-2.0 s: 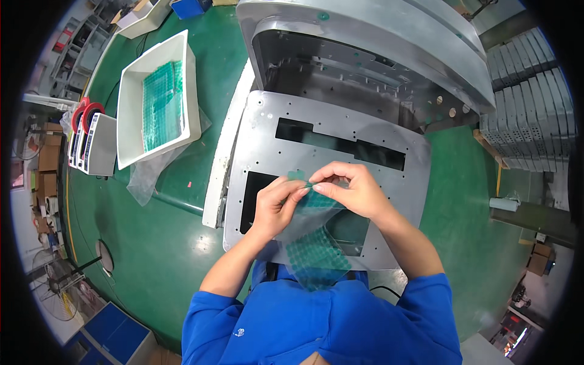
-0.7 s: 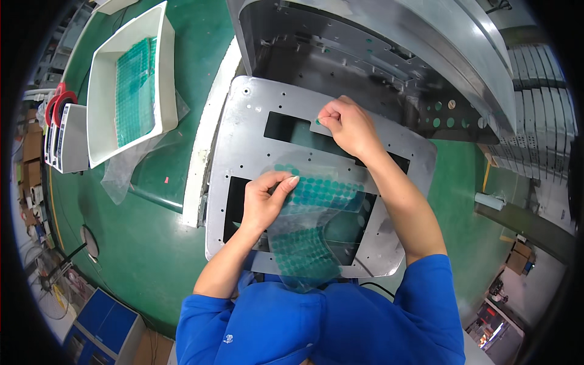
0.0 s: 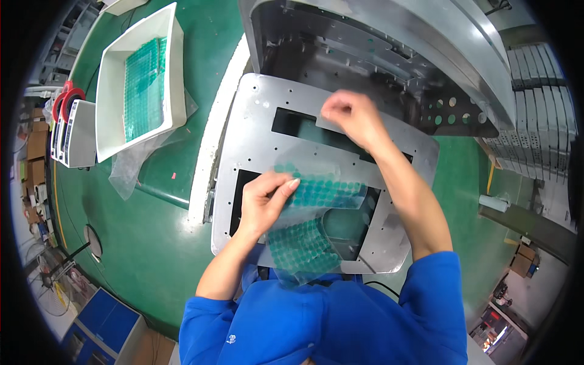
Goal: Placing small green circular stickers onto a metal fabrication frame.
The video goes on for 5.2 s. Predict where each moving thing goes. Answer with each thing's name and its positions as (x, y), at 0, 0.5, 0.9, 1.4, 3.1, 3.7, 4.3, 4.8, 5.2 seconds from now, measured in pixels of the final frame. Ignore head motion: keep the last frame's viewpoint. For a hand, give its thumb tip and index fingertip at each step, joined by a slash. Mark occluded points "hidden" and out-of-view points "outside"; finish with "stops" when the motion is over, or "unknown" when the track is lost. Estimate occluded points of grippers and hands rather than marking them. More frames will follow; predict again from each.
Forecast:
clear sheets of green dot stickers: (310, 219) (321, 236) (328, 227) (328, 230) (289, 260) stops
green dot sticker: hidden (335, 201) (358, 172) (351, 164) stops
green dot sticker: hidden hidden hidden hidden (320, 206) (337, 168) stops
left hand: (295, 185)/(294, 182) (327, 207)/(327, 203) (327, 197)/(322, 196) (322, 198)/(319, 196) (274, 235)/(264, 241) (274, 235)/(265, 239) (276, 237)/(269, 239) (274, 238)/(266, 239) (271, 241)/(263, 242)
right hand: (326, 115)/(327, 111) (339, 202)/(339, 199) (358, 170)/(360, 170) (355, 163)/(356, 163) (326, 215)/(328, 214) (343, 172)/(343, 171) stops

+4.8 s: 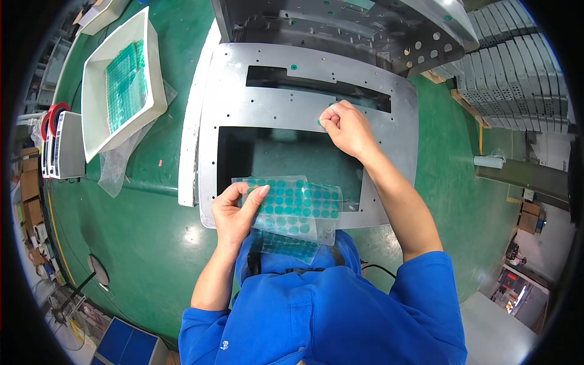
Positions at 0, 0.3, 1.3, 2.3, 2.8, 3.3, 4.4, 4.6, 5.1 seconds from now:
clear sheets of green dot stickers: (290, 212) (289, 215) (310, 248) (324, 236) (323, 236) (310, 262) (275, 262) (275, 262) (268, 261)
green dot sticker: hidden hidden (329, 227) (373, 168) (373, 168) (377, 172) stops
green dot sticker: hidden hidden hidden hidden hidden (331, 246) (312, 207) stops
left hand: (264, 191)/(256, 194) (261, 194)/(253, 198) (291, 234)/(284, 231) (301, 222)/(294, 220) (299, 222)/(292, 220) (285, 252)/(276, 248) (250, 251)/(244, 251) (250, 251)/(244, 251) (241, 251)/(235, 250)
right hand: (325, 122)/(326, 123) (323, 123)/(326, 118) (334, 227)/(335, 221) (377, 167)/(378, 167) (376, 168)/(378, 166) (340, 236)/(338, 230) (319, 202)/(320, 202) (319, 202)/(321, 202) (314, 200)/(319, 194)

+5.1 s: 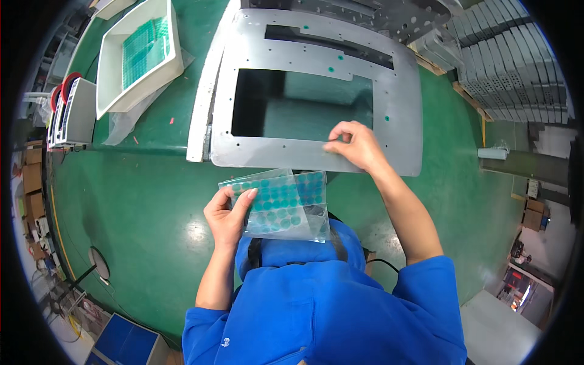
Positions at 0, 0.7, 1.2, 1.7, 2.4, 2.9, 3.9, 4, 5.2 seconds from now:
clear sheets of green dot stickers: (281, 204) (222, 198) (212, 189) (214, 190) (215, 188) (218, 187) (236, 84) (241, 64) outside
gray metal housing with cutouts: (317, 83) (317, 83) (317, 83) (317, 83) (317, 83) (317, 83) (321, 49) (330, 31) (368, 16)
green dot sticker: (326, 151) (314, 151) (314, 151) hidden hidden hidden hidden hidden hidden
green dot sticker: hidden (234, 163) (225, 148) (245, 100) (245, 101) (242, 100) hidden hidden hidden
left hand: (252, 192)/(245, 191) (201, 186)/(198, 184) (190, 175)/(187, 173) (186, 181)/(183, 179) (188, 178)/(186, 177) (191, 178)/(188, 177) (159, 81)/(160, 78) (157, 48)/(160, 46) outside
right hand: (328, 146)/(332, 140) (242, 165)/(240, 160) (234, 143)/(233, 140) (249, 100)/(249, 100) (249, 101)/(250, 100) (245, 101)/(248, 94) (346, 4)/(352, 23) outside/(363, 3) (376, 66)/(377, 67)

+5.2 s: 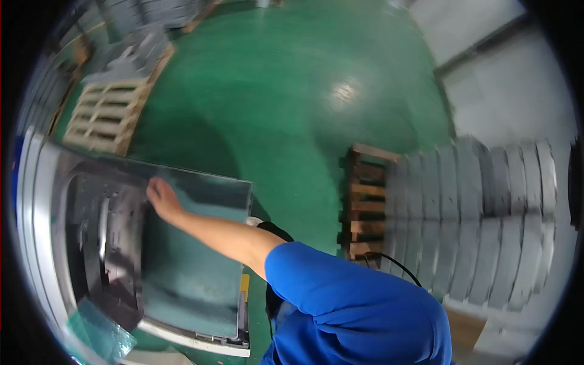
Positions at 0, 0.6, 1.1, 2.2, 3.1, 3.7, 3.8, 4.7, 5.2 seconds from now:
clear sheets of green dot stickers: (100, 333) (119, 287) (159, 222) (224, 321) (222, 300) (227, 306) (229, 306) (231, 302) (230, 301)
gray metal housing with cutouts: (102, 233) (108, 247) (113, 259) stops
gray metal housing with cutouts: (479, 178) (497, 182) (488, 166) (200, 274) (203, 270) stops
green dot sticker: hidden hidden hidden hidden (188, 293) (167, 223) (170, 225) stops
right hand: (150, 190)/(151, 183) (475, 179)/(487, 179) (498, 166)/(497, 159) (276, 267)/(266, 262) (195, 283)/(191, 281) (168, 221)/(167, 219) stops

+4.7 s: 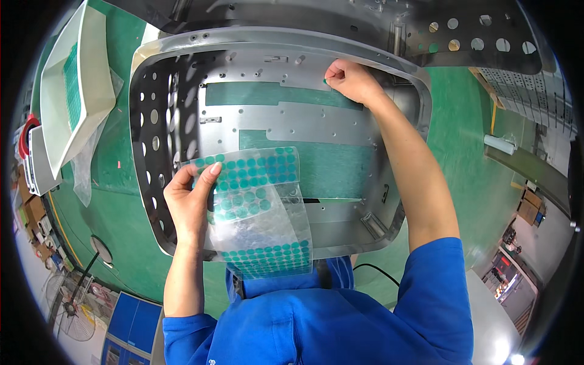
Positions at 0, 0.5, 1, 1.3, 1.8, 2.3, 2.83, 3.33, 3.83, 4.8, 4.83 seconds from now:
clear sheets of green dot stickers: (255, 210) (257, 209) (258, 209) (257, 210) (248, 208) (232, 235) (228, 237) (227, 228) (231, 224) (233, 229) (234, 229)
green dot sticker: hidden hidden hidden hidden hidden hidden (258, 202) (254, 189) (288, 110) stops
left hand: (216, 167)/(212, 169) (216, 167)/(213, 168) (217, 166)/(214, 169) (217, 166)/(213, 169) (204, 180)/(199, 181) (205, 220)/(194, 217) (203, 215)/(194, 215) (199, 208)/(192, 208) stops
right hand: (329, 81)/(330, 79) (329, 81)/(329, 78) (328, 80)/(328, 78) (338, 84)/(330, 78) (330, 108)/(330, 84) (273, 205)/(268, 189) (270, 197)/(271, 197) (265, 180)/(265, 180) (294, 109)/(294, 109) stops

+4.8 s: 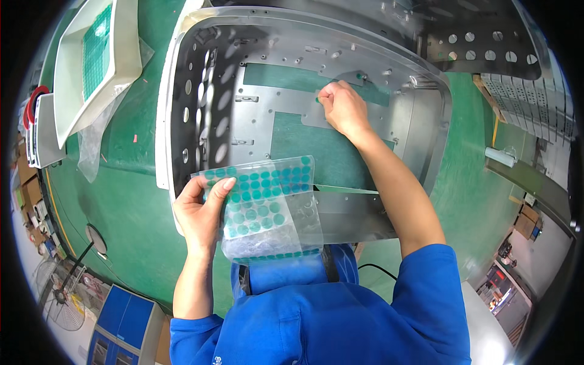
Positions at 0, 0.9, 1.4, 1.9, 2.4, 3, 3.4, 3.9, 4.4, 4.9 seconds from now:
clear sheets of green dot stickers: (266, 208) (271, 216) (273, 212) (260, 207) (259, 205) (261, 205) (261, 204) (260, 200) (270, 273) (269, 309)
green dot sticker: hidden (316, 174) (314, 166) (328, 120) (325, 120) (324, 119) (324, 119) (325, 117) (323, 124) (323, 124)
left hand: (230, 182)/(222, 180) (242, 198)/(232, 193) (243, 191)/(234, 186) (223, 187)/(216, 184) (216, 188)/(210, 184) (217, 187)/(211, 183) (217, 187)/(211, 183) (214, 184)/(209, 182) (242, 262)/(232, 259) (251, 295)/(248, 292)
right hand: (323, 98)/(325, 98) (325, 175)/(321, 169) (322, 168)/(323, 165) (333, 128)/(332, 125) (333, 119)/(332, 118) (331, 119)/(331, 117) (331, 119)/(332, 116) (327, 119)/(333, 115) (291, 246)/(276, 229) (265, 298)/(260, 293)

